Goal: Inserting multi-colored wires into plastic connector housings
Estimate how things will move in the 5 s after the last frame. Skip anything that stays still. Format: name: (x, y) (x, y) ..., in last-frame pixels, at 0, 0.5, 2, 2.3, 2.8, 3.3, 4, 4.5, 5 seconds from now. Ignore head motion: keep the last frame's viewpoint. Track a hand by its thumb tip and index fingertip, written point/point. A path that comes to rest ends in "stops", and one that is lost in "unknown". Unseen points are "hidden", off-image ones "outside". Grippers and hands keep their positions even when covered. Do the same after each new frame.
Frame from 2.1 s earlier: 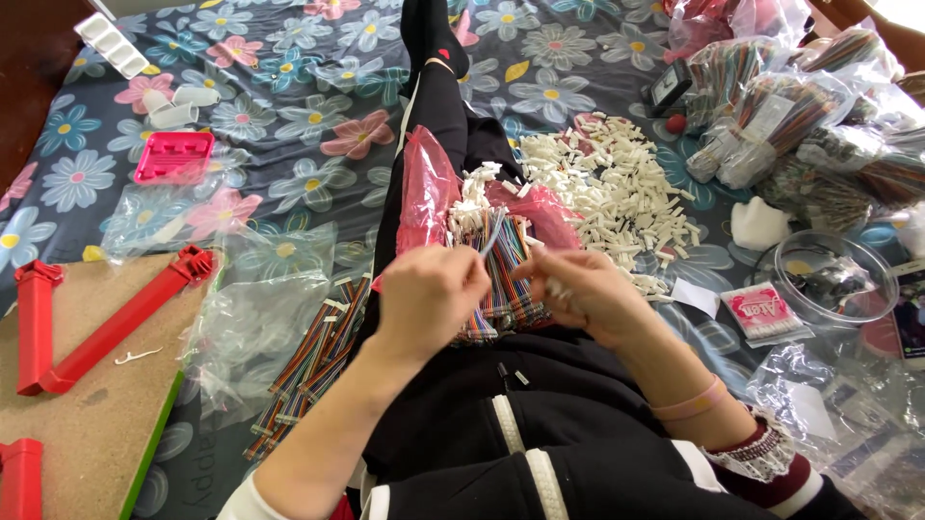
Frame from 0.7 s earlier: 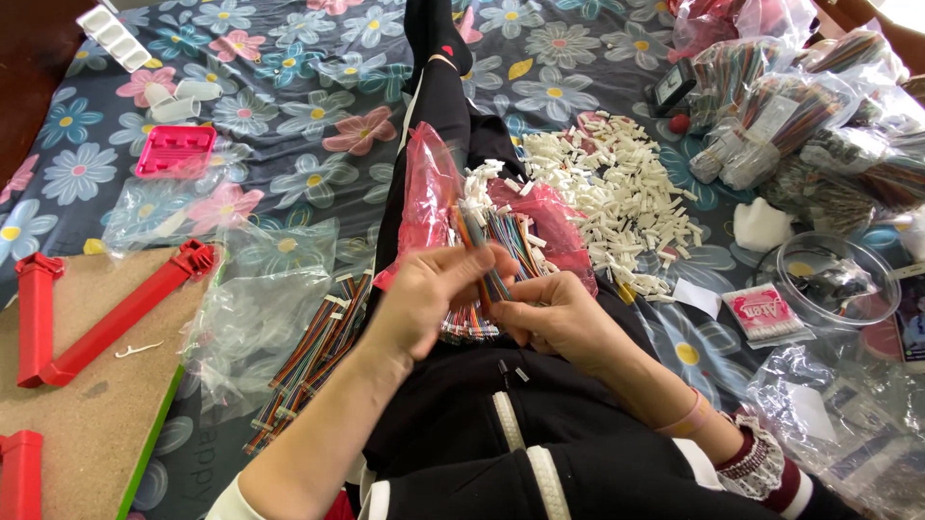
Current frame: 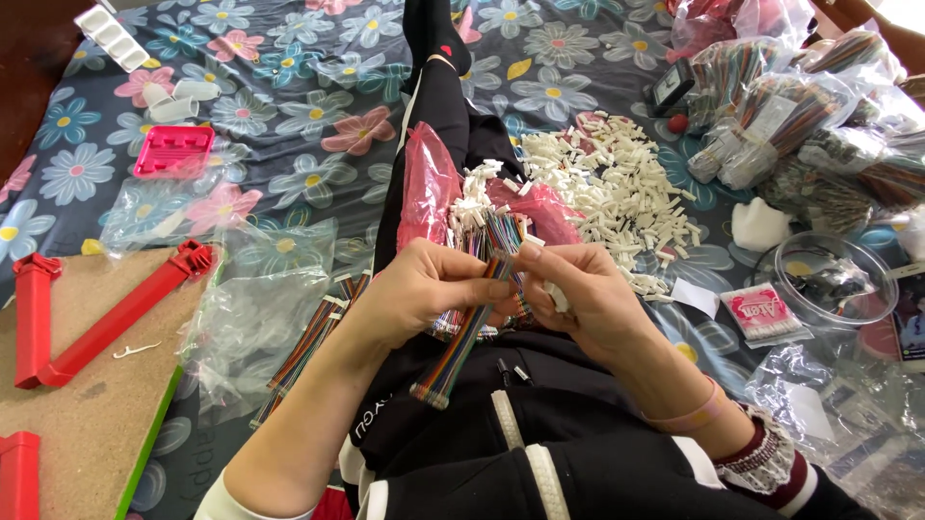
left hand: (508, 296)/(513, 288) (522, 300)/(524, 305) (534, 290)/(534, 301) (530, 287)/(534, 298) (529, 287)/(532, 300) (533, 288)/(536, 301) (530, 287)/(530, 300) stops
right hand: (527, 247)/(514, 282) (496, 259)/(490, 269) (521, 249)/(513, 265) (519, 248)/(510, 268) (521, 253)/(511, 267) (515, 256)/(501, 268) (515, 252)/(501, 269) stops

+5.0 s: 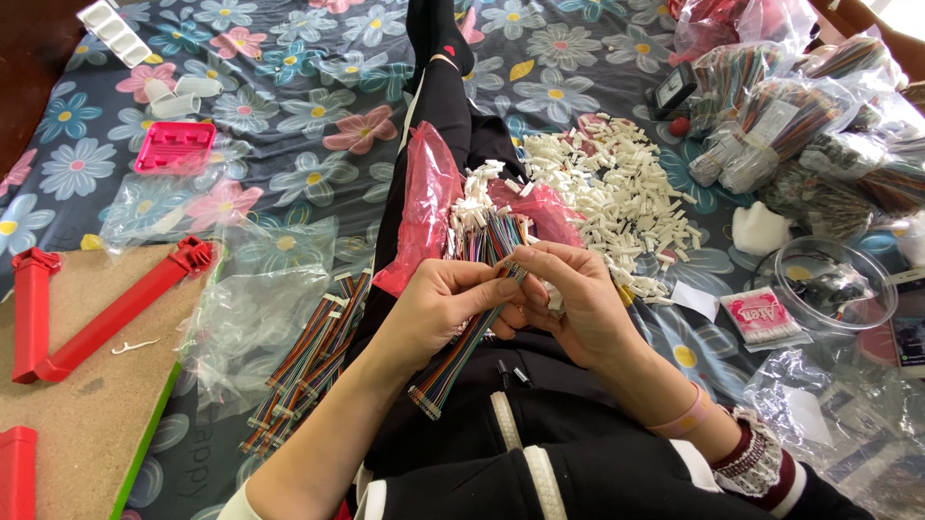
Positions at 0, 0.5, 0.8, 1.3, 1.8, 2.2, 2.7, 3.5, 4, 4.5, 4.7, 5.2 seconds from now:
handful of white connector housings: (554, 298) (551, 298) (551, 298) (554, 295) (553, 296) (552, 305) (548, 311) (550, 313) (547, 321) (549, 314) stops
left hand: (527, 285)/(527, 298) (521, 283)/(520, 299) (521, 280)/(522, 298) (521, 276)/(528, 293) (523, 279)/(528, 293) (522, 287)/(526, 296) (518, 294)/(524, 302) (512, 298)/(517, 302) (519, 309)/(523, 308) (509, 301)/(514, 308) stops
right hand: (517, 248)/(508, 268) (515, 248)/(506, 266) (505, 248)/(497, 272) (519, 242)/(509, 264) (518, 244)/(505, 262) (512, 254)/(503, 268) (504, 268)/(503, 273) (519, 262)/(509, 292) (513, 268)/(500, 285) (516, 264)/(510, 291) (512, 265)/(511, 299) (516, 267)/(514, 292)

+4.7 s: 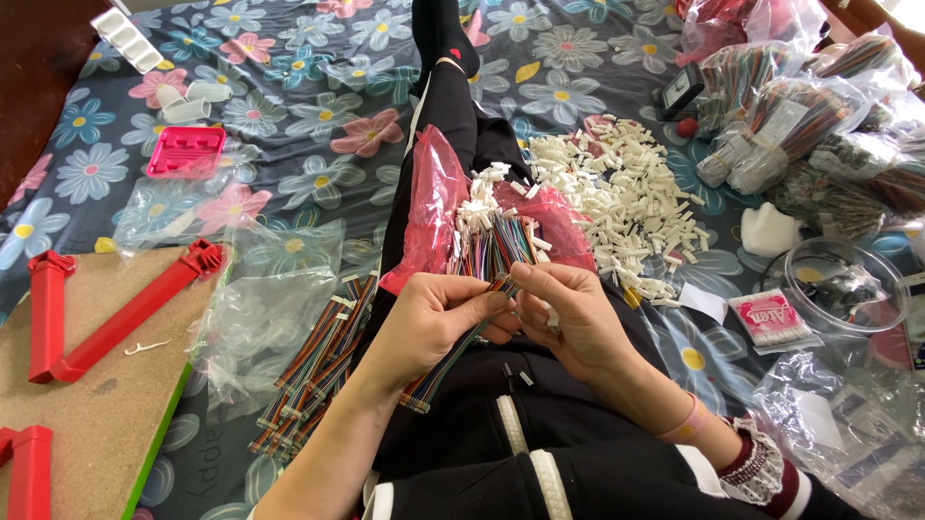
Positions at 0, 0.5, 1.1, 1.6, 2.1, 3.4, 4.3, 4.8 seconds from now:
handful of white connector housings: (552, 315) (553, 312) (547, 322) (548, 313) (534, 308) (541, 326) (542, 333) (549, 334)
left hand: (512, 300)/(517, 307) (510, 302)/(515, 306) (516, 308)/(522, 319) (509, 298)/(515, 305) (496, 294)/(499, 298) (504, 335)/(508, 335) (500, 330)/(504, 329) (504, 338)/(507, 340)
right hand: (515, 266)/(514, 299) (519, 268)/(518, 293) (508, 273)/(503, 283) (526, 255)/(499, 280) (534, 275)/(495, 266) (506, 286)/(478, 293) (501, 299)/(481, 299) (501, 314)/(491, 312)

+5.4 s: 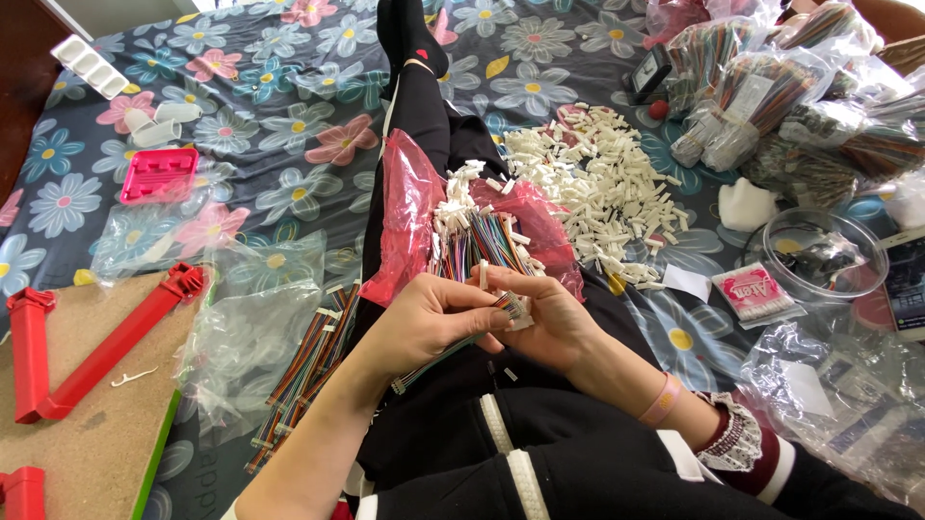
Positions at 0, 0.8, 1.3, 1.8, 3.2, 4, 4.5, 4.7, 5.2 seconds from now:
multi-colored ribbon cable: (449, 350) (410, 346) (406, 348) (404, 348) (399, 345) (397, 349) (393, 358) (395, 354) (416, 330)
white plastic connector housing: (484, 277) (478, 311) (477, 309) (477, 310) (472, 308) stops
handful of white connector housings: (517, 311) (535, 326) (537, 323) (535, 305) (521, 297) stops
left hand: (507, 320)/(514, 312) (467, 332)/(475, 329) (464, 332)/(470, 331) (465, 331)/(467, 333) (458, 319)/(470, 330) (450, 319)/(455, 337) (459, 323)/(454, 343) (457, 317)/(449, 339) (442, 296)/(450, 313)
right hand: (486, 272)/(471, 269) (488, 311)/(481, 310) (489, 308)/(483, 303) (487, 310)/(483, 304) (476, 308)/(478, 301) (478, 306)/(477, 299) (471, 308)/(472, 302) stops

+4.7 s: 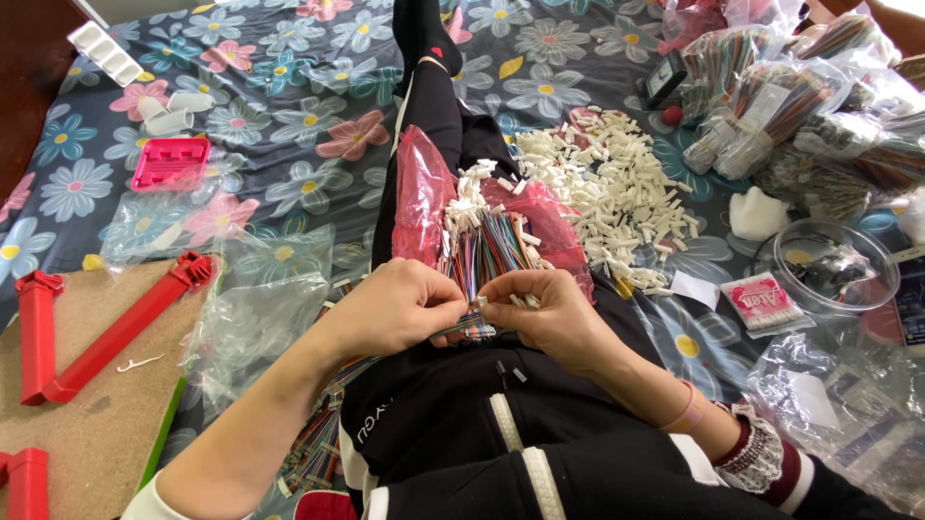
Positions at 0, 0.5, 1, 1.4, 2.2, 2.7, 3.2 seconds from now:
multi-colored ribbon cable: (406, 347) (428, 324) (434, 329) (406, 317) (398, 296) (401, 302) (407, 302)
left hand: (470, 313)/(461, 334) (455, 291)/(463, 308) (460, 307)/(473, 315) (462, 303)/(454, 321) (464, 297)/(448, 304) (461, 299)/(442, 304) (474, 309)/(464, 290)

